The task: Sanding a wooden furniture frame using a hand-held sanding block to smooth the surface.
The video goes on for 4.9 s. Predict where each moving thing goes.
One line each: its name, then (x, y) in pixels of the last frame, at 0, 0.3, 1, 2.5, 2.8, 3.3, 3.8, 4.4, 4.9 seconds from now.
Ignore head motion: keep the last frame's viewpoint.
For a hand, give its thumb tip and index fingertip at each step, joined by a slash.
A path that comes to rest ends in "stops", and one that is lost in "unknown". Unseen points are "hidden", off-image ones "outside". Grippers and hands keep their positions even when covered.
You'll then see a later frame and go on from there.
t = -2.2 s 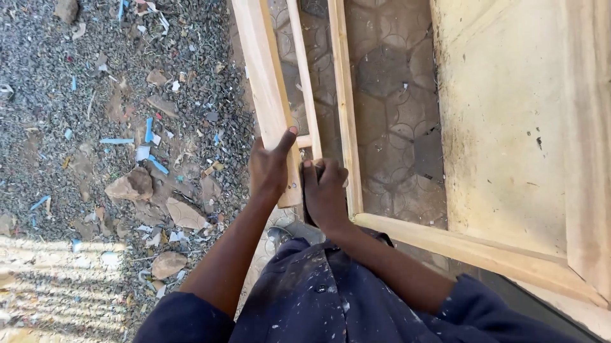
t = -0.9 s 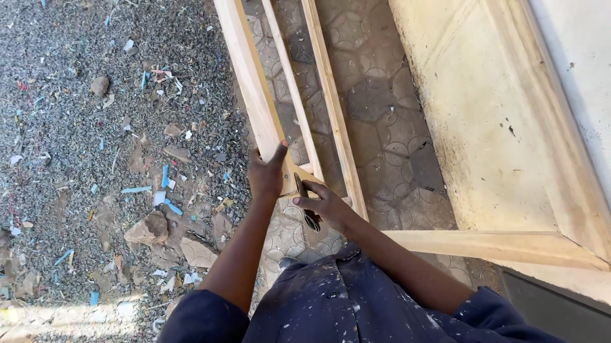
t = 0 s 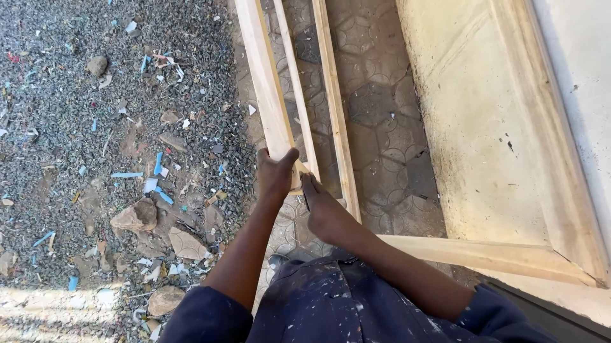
dark folded sandpaper block: (306, 191) (307, 191) (305, 194) (302, 187) (301, 186) (300, 177) (309, 185) (305, 180) (302, 183)
wooden furniture frame with dowels: (270, 100) (272, 98) (276, 114) (273, 105) (271, 100) (272, 108) (275, 115) (277, 118) (278, 121)
left hand: (298, 150)/(276, 151) (301, 147)/(277, 151) (300, 145)/(278, 150) (300, 143)/(285, 146) (299, 145)/(286, 152) (300, 145)/(286, 152) (305, 139)/(290, 146) stops
right hand: (314, 212)/(304, 173) (316, 212)/(307, 178) (311, 213)/(306, 175) (311, 209)/(303, 170) (312, 208)/(304, 173) (311, 196)/(300, 165) (322, 204)/(304, 180) (311, 197)/(304, 177) (309, 205)/(305, 171)

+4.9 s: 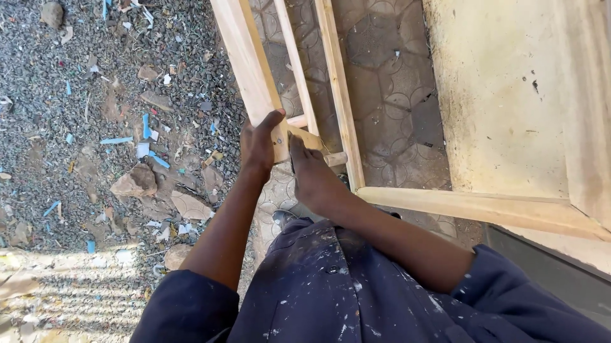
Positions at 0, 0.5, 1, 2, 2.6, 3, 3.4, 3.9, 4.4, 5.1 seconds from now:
dark folded sandpaper block: (292, 154) (293, 158) (292, 141) (307, 161) (314, 154) (317, 149) (320, 143) (319, 146) (325, 157) (294, 149)
wooden furniture frame with dowels: (256, 82) (254, 82) (248, 63) (249, 72) (255, 66) (254, 68) (256, 69) (253, 72) (253, 75) (252, 70)
left hand: (291, 105)/(277, 113) (284, 111)/(269, 118) (284, 114)/(271, 120) (285, 106)/(273, 115) (302, 163)/(248, 127) (293, 147)/(249, 129) (297, 154)/(250, 129) (282, 131)/(257, 125) (266, 120)/(254, 121) (289, 102)/(271, 105)
right hand: (302, 179)/(295, 139) (305, 182)/(293, 136) (298, 161)/(286, 118) (316, 182)/(300, 147) (318, 165)/(310, 145) (320, 158)/(318, 140) (323, 152)/(324, 150) (318, 148)/(318, 139) (320, 146)/(319, 144) (299, 161)/(295, 131)

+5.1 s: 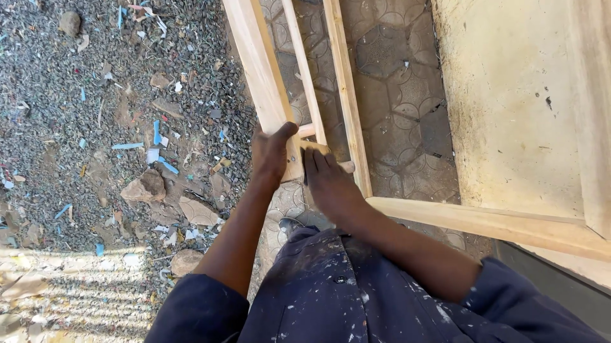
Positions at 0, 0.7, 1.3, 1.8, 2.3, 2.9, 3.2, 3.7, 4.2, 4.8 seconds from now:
dark folded sandpaper block: (306, 167) (305, 163) (303, 153) (301, 149) (307, 161) (307, 167) (303, 160) stops
left hand: (303, 122)/(285, 124) (297, 123)/(282, 125) (302, 121)/(287, 124) (280, 112)/(282, 134) (259, 110)/(280, 129) (263, 106)/(277, 128) (287, 113)/(273, 130) (293, 102)/(278, 122) (294, 106)/(278, 124) (286, 111)/(273, 125)
right hand: (311, 178)/(307, 149) (317, 172)/(306, 152) (315, 160)/(301, 144) (319, 162)/(296, 131) (316, 170)/(301, 147) (321, 181)/(303, 157) (318, 173)/(302, 148) (317, 178)/(305, 150) (318, 172)/(306, 143) (312, 178)/(301, 142)

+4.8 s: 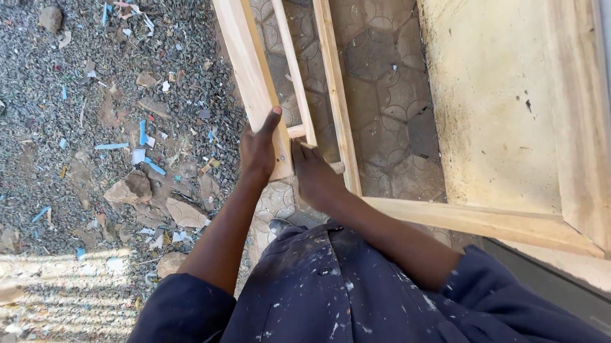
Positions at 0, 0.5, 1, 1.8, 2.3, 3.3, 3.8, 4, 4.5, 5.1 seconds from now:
dark folded sandpaper block: (294, 159) (335, 175) (329, 179) (314, 158) (307, 148) (306, 156) (297, 135) (304, 147) (305, 167) (314, 164)
wooden furniture frame with dowels: (257, 91) (267, 98) (270, 103) (261, 91) (250, 74) (259, 100) (258, 97) (264, 95) stops
left hand: (280, 109)/(265, 124) (302, 169)/(253, 138) (304, 176)/(255, 138) (296, 120)/(279, 113) (287, 115)/(272, 115) (268, 103)/(272, 118) (271, 92)/(271, 109) (289, 95)/(273, 110) (295, 96)/(279, 115) (293, 99)/(277, 117)
right hand: (304, 177)/(294, 141) (336, 177)/(332, 161) (329, 174)/(330, 159) (309, 139)/(305, 132) (295, 108)/(309, 119) (295, 122)/(293, 134) (301, 113)/(309, 120) (305, 113)/(313, 125) (293, 137)/(294, 145) (302, 145)/(316, 148)

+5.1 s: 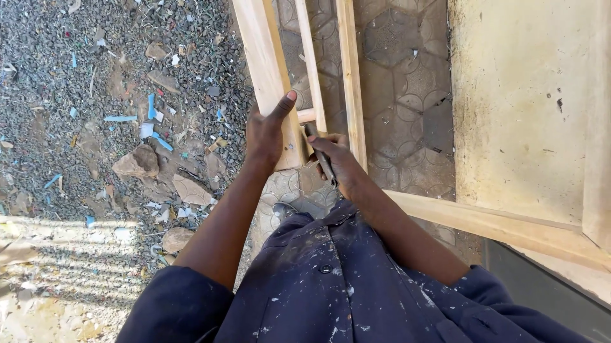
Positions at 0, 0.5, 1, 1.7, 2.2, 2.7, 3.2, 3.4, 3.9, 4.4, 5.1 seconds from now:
dark folded sandpaper block: (321, 156) (325, 153) (323, 167) (317, 152) (318, 164) (316, 157) (315, 150) (318, 156) (314, 144) (314, 154) (312, 137)
wooden furniture frame with dowels: (273, 84) (273, 86) (272, 86) (272, 85) (272, 78) (271, 76) (272, 75) (271, 71) (269, 64) (261, 51) (266, 69)
left hand: (302, 87)/(285, 105) (304, 87)/(285, 105) (300, 90)/(280, 104) (297, 97)/(280, 104) (294, 100)/(278, 108) (294, 97)/(278, 106) (295, 99)/(277, 108) (296, 98)/(278, 106) (296, 99)/(278, 107) (293, 99)/(278, 107) (250, 86)/(281, 115)
right hand: (309, 136)/(324, 140) (317, 141)/(326, 137) (310, 151)/(321, 151) (302, 138)/(317, 137) (300, 150)/(312, 144) (302, 141)/(314, 138) (298, 131)/(313, 130) (304, 140)/(316, 138) (301, 127)/(314, 125) (293, 138)/(310, 137) (298, 122)/(313, 121)

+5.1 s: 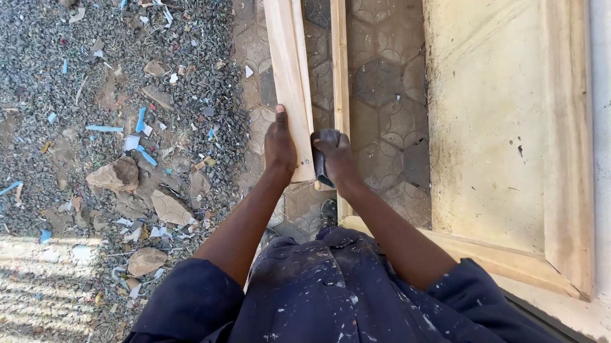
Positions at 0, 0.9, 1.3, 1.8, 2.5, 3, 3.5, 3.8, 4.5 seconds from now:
dark folded sandpaper block: (324, 155) (332, 187) (339, 214) (304, 248) (289, 237) (304, 224) (340, 193) (332, 184) (321, 162)
wooden furniture frame with dowels: (292, 91) (290, 103) (285, 111) (283, 119) (296, 112) (261, 118) (286, 89) (290, 95) (285, 88)
left hand: (279, 103)/(297, 134) (310, 114)/(311, 132) (301, 143)/(301, 144) (298, 194)/(282, 143) (292, 203)/(301, 185) (264, 181)/(267, 156) (321, 148)/(285, 130) (322, 138)/(304, 130) (312, 140)/(289, 136)
right hand: (313, 140)/(324, 141) (321, 169)/(329, 172) (328, 197)/(336, 194) (288, 235)/(307, 224) (267, 226)/(298, 210) (283, 210)/(314, 195) (331, 174)/(340, 172) (328, 167)/(333, 159) (312, 143)/(322, 140)

